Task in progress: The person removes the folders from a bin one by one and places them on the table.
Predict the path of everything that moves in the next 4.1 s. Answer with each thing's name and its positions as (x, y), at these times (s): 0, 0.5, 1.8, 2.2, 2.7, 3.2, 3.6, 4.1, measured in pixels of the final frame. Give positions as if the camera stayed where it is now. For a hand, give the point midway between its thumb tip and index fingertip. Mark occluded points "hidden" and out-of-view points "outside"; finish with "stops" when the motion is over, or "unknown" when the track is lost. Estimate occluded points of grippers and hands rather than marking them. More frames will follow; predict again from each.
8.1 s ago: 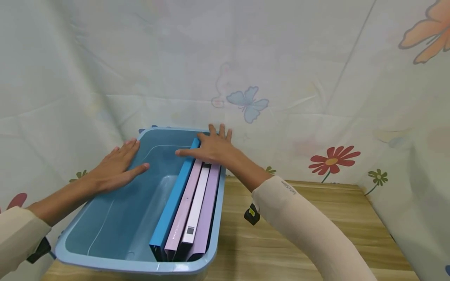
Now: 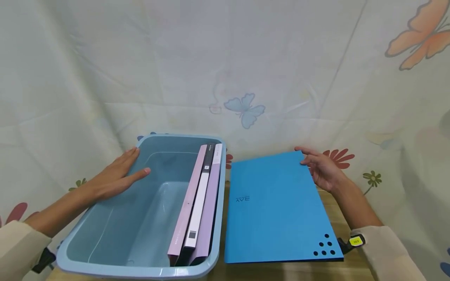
blue folder: (276, 209) (276, 220) (280, 226) stops
right hand: (292, 153) (289, 161) (296, 182) (295, 188) (294, 190) (289, 189) (262, 193) (246, 210)

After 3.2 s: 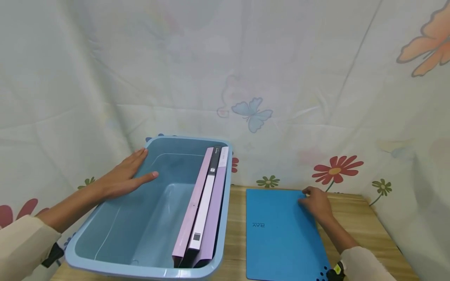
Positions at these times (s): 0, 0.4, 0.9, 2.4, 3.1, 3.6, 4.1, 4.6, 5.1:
blue folder: (284, 233) (284, 233) (285, 234) (303, 236) (318, 237) (329, 237) (337, 237) hidden hidden
right hand: (295, 194) (267, 198) (251, 214) (269, 221) (282, 222) (292, 222) (299, 221) unknown

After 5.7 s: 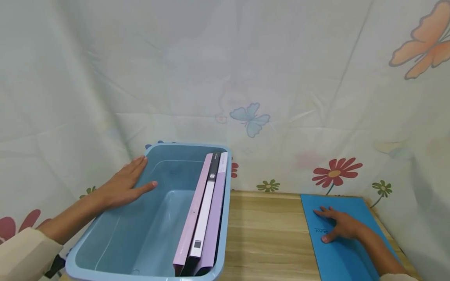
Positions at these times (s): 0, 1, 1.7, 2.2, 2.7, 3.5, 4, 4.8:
right hand: (310, 222) (302, 203) (277, 196) (264, 190) (253, 182) (244, 172) (234, 166) (225, 159)

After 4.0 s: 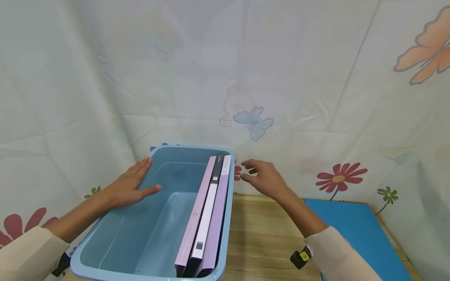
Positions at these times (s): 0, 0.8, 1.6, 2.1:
right hand: (237, 169) (228, 161) (215, 157) (206, 157)

